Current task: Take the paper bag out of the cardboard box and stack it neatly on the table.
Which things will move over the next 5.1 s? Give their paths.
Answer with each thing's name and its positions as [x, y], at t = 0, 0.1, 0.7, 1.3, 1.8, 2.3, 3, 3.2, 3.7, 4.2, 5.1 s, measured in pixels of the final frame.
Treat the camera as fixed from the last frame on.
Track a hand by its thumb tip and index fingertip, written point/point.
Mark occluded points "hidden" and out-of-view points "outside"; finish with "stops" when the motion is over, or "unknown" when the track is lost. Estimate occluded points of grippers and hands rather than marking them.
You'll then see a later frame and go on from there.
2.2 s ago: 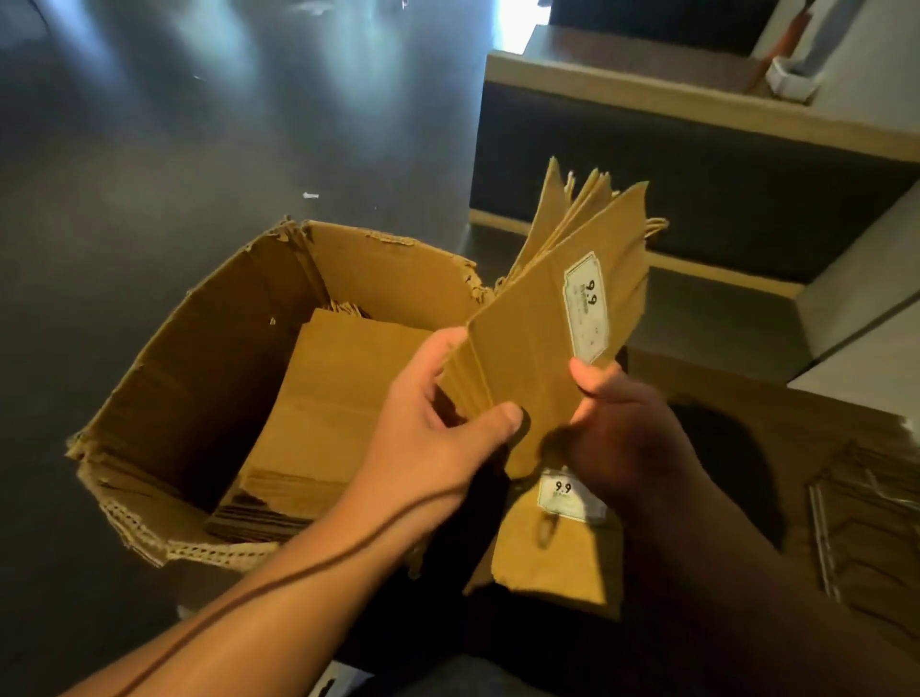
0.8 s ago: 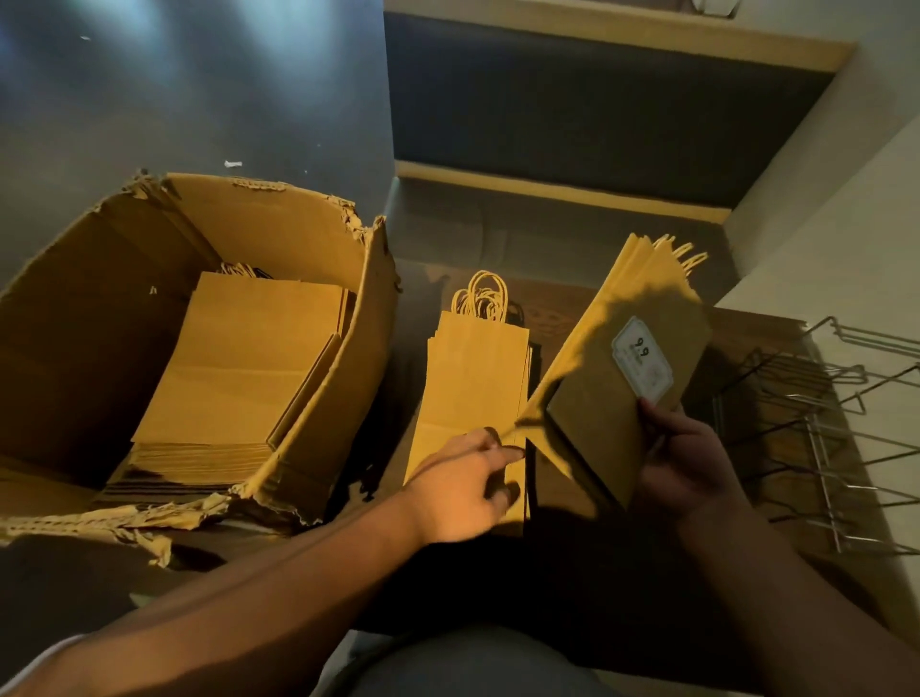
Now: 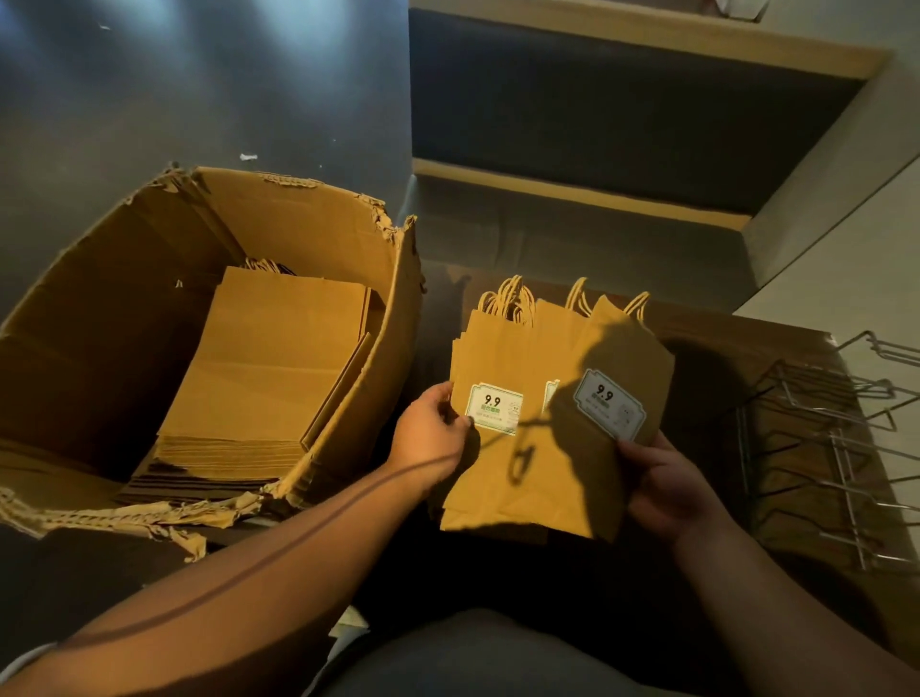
bunch of narrow brown paper bags: [563, 420] [564, 418] [564, 394] [520, 415] [507, 415] [505, 417] [480, 425] [480, 425] [480, 425] [480, 425] hidden
small bunch of narrow brown paper bags: [338, 391] [338, 391] [338, 391] [338, 391] [338, 391] [338, 391] [338, 391] [328, 377] [300, 336] [394, 236] [675, 342]
left hand: [472, 415]/[469, 386] [480, 422]/[457, 372] [506, 382]/[513, 378] [457, 419]/[470, 399] [430, 426]/[442, 412] [456, 436]/[440, 426] [486, 417]/[462, 351] [399, 346]/[387, 281] [267, 321]/[282, 290] [373, 303]/[349, 248] [497, 484]/[512, 466]
right hand: [615, 440]/[609, 405] [617, 438]/[609, 404] [591, 425]/[580, 388] [553, 428]/[562, 401] [581, 450]/[569, 437] [531, 446]/[546, 450] [529, 403]/[573, 368] [468, 382]/[493, 332] [408, 407]/[403, 380] [475, 263]/[463, 255] [673, 377]/[651, 373]

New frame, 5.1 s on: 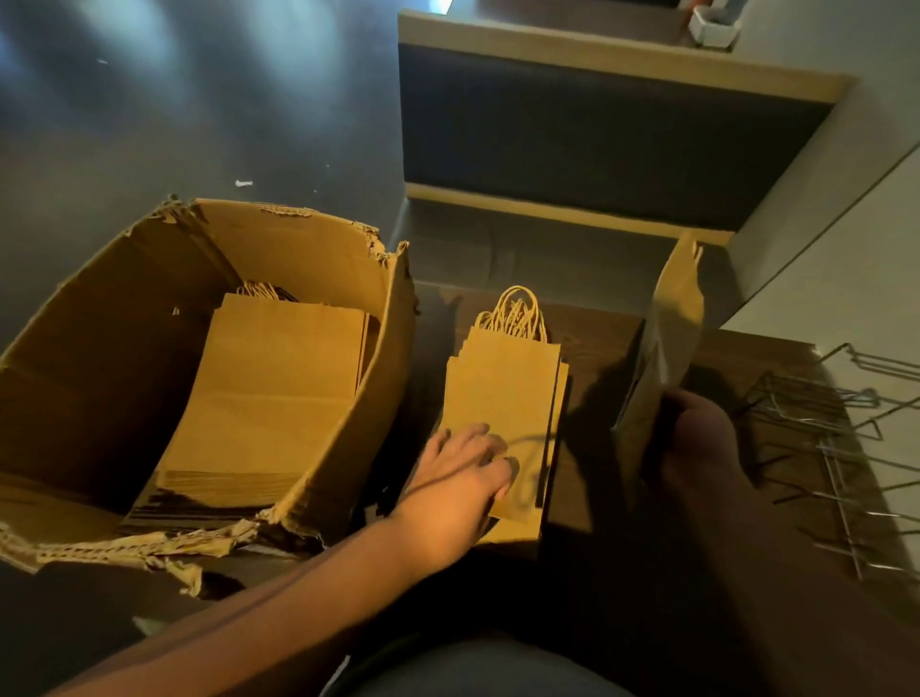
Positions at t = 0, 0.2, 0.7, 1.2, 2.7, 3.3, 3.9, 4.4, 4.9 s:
small bunch of narrow brown paper bags: [661, 359] [596, 398] [505, 436] [507, 441] [472, 440] [436, 401] stops
bunch of wide brown paper bags: [266, 391] [266, 391] [266, 391] [266, 391] [266, 391] [257, 371] [257, 372] [247, 370] [243, 369]
left hand: [493, 503]/[507, 485] [503, 551]/[508, 506] [477, 473]/[475, 441] [472, 467]/[423, 429] [462, 414]/[420, 357] [205, 419]/[196, 388] [173, 380]/[191, 411] [146, 357]/[178, 394] [154, 365]/[186, 381]
right hand: [661, 393]/[640, 389] [622, 410]/[607, 398] [521, 456]/[550, 412] [505, 460]/[534, 436] [481, 395]/[531, 336] [232, 435]/[219, 391] [218, 478]/[218, 403] [234, 462]/[211, 391] [234, 438]/[202, 378]

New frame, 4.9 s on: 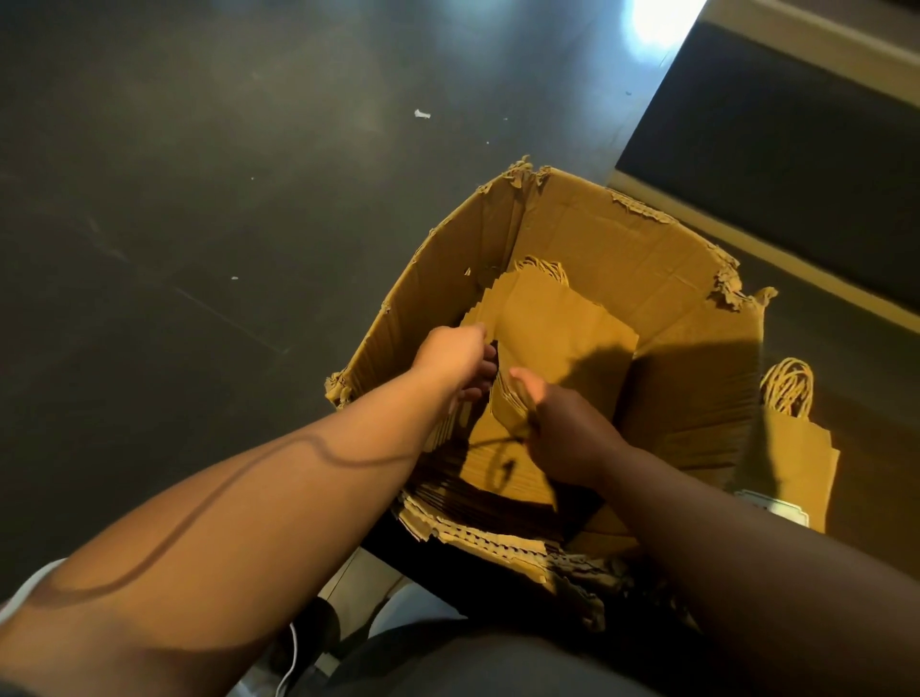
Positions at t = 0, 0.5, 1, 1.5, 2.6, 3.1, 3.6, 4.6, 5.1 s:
bunch of wide brown paper bags: [553, 366] [567, 357] [670, 347] [904, 416] outside outside outside outside outside
left hand: [481, 336]/[494, 358] [506, 338]/[521, 342] [592, 368]/[594, 378] [831, 416]/[836, 365] outside unknown
right hand: [529, 435]/[510, 361] [539, 416]/[537, 343] [728, 373]/[754, 365] outside outside unknown

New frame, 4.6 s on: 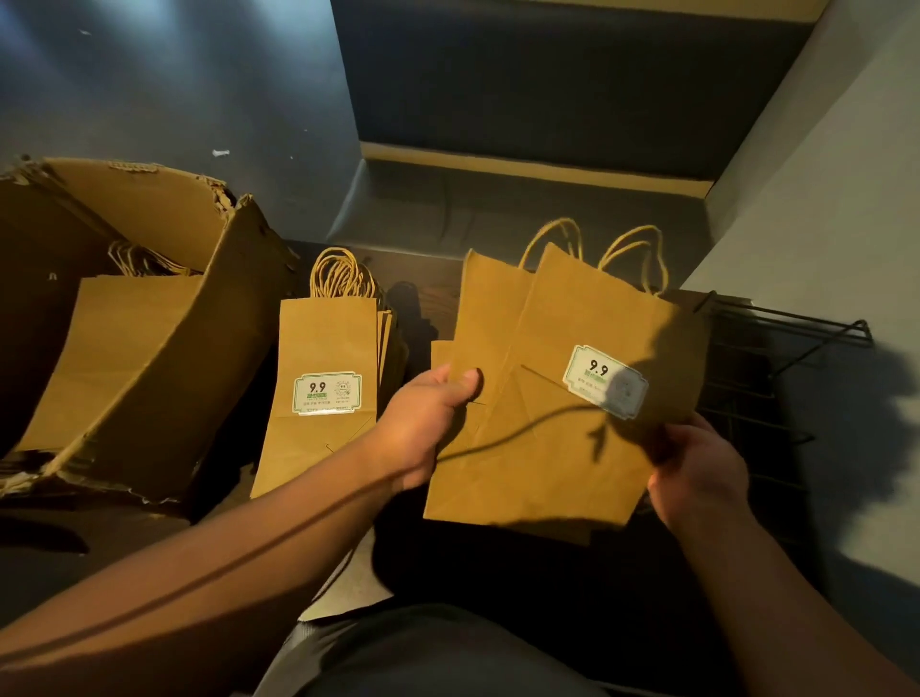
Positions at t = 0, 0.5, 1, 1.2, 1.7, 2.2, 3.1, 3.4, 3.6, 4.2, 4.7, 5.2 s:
bunch of wide brown paper bags: [568, 395] [559, 400] [559, 399] [539, 410] [500, 411] stops
bunch of wide brown paper bags: [98, 362] [98, 362] [98, 362] [98, 362] [98, 362] [98, 362] [145, 359] [129, 327] [110, 312] outside [367, 219] [529, 421]
left hand: [475, 380]/[493, 374] [518, 423]/[508, 397] [522, 420]/[480, 367] [491, 419]/[455, 372] [458, 389]/[430, 335] [199, 327]/[194, 286] [81, 445]/[144, 374] [66, 389]/[124, 358] [56, 349]/[106, 328] outside [235, 309]/[265, 250] [400, 374]/[446, 390]
right hand: [662, 433]/[661, 396] [602, 440]/[609, 399] [580, 390]/[546, 398] [609, 378]/[583, 387] [515, 403]/[537, 352] [277, 346]/[278, 300] [74, 403]/[87, 385] [65, 391]/[85, 370] [68, 389]/[90, 368] [72, 246]/[68, 293] [444, 245]/[447, 242] [584, 418]/[586, 409]

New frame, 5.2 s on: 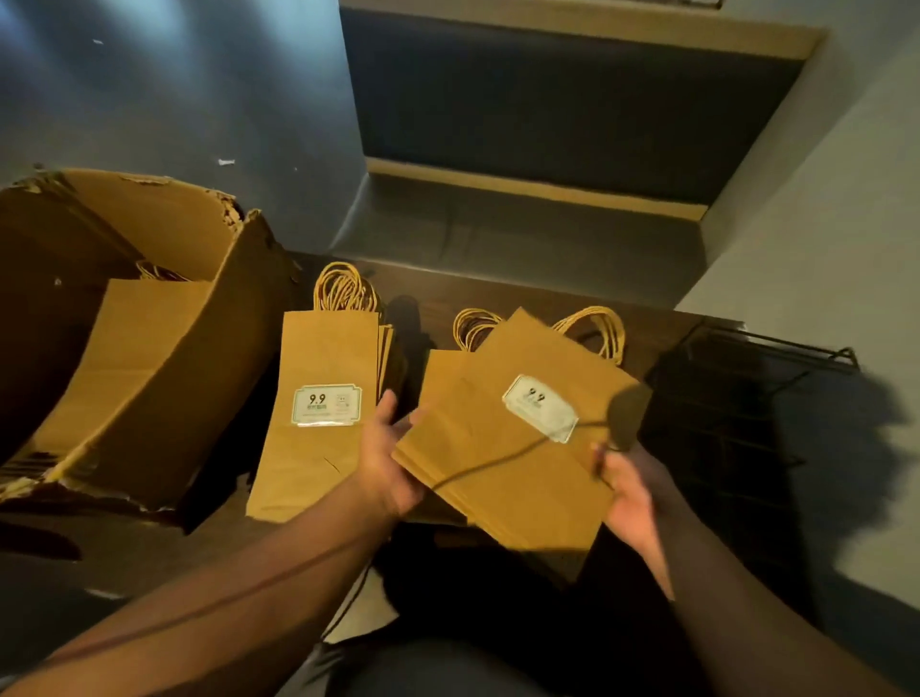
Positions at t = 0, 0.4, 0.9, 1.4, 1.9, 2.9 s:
bunch of wide brown paper bags: [525, 438] [514, 467] [509, 470] [508, 471] [520, 426] [514, 459]
left hand: [400, 389]/[444, 405] [459, 471]/[447, 498] [457, 434]/[446, 421] [462, 419]/[446, 425] [431, 359]/[461, 374] [444, 377]/[425, 385]
right hand: [578, 437]/[581, 427] [569, 469]/[573, 453] [560, 458]/[564, 448] [556, 462]/[562, 443] [573, 436]/[571, 400] [567, 447]/[563, 425]

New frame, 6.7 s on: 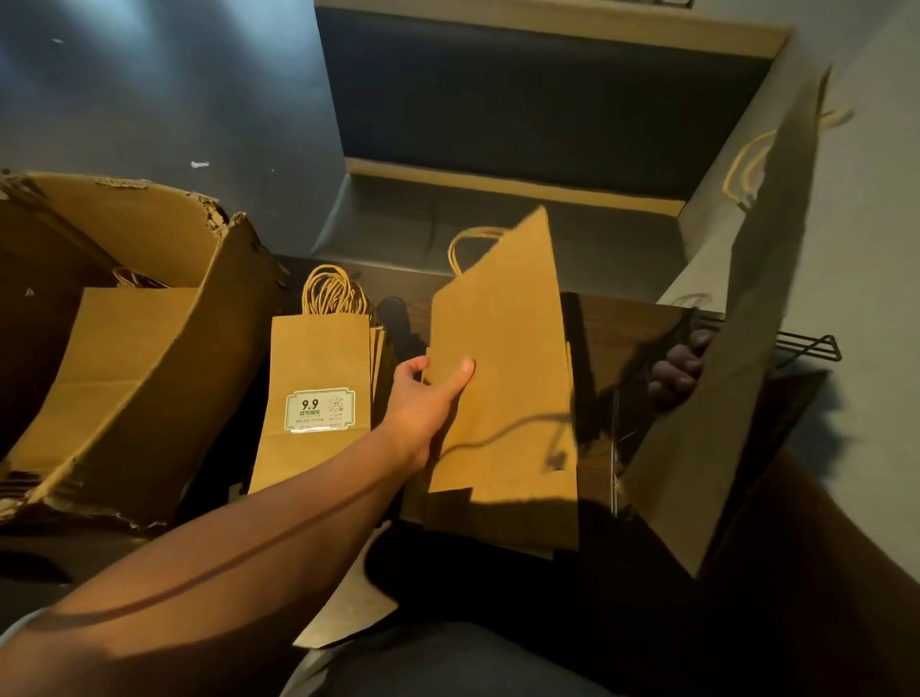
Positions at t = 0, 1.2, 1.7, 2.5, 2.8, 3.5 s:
bunch of wide brown paper bags: [726, 374] [492, 443] [494, 444] [491, 440] stops
left hand: [471, 366]/[432, 363] [462, 453]/[436, 430] [459, 463]/[426, 428] [458, 492]/[414, 438] [467, 506]/[432, 442] [469, 496]/[436, 445]
right hand: [698, 342]/[696, 349] [542, 475]/[553, 441] [542, 487]/[557, 480] [538, 415]/[560, 366] [522, 388]/[547, 338] [524, 392]/[547, 341]

